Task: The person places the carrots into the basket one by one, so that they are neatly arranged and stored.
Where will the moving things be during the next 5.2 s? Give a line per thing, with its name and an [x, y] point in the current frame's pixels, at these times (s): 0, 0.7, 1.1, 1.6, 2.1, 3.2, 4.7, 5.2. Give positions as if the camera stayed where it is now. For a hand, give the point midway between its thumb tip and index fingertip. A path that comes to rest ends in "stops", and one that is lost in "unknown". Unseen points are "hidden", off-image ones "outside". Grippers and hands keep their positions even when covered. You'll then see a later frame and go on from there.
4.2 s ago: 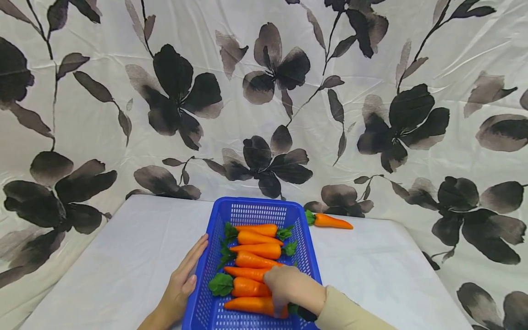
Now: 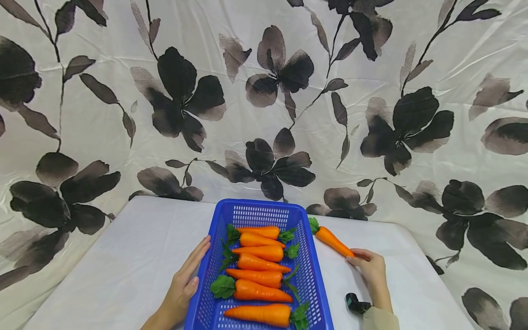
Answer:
orange carrot with green leaves: [331, 240] hidden hidden [331, 208] [301, 214] [256, 296] [249, 322] [249, 324]

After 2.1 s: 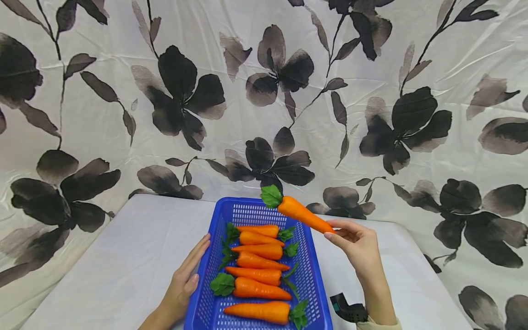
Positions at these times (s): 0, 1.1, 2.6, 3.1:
orange carrot with green leaves: [300, 213] [255, 294] [248, 319] [249, 321]
right hand: [318, 228] [270, 282] [265, 318] [263, 316]

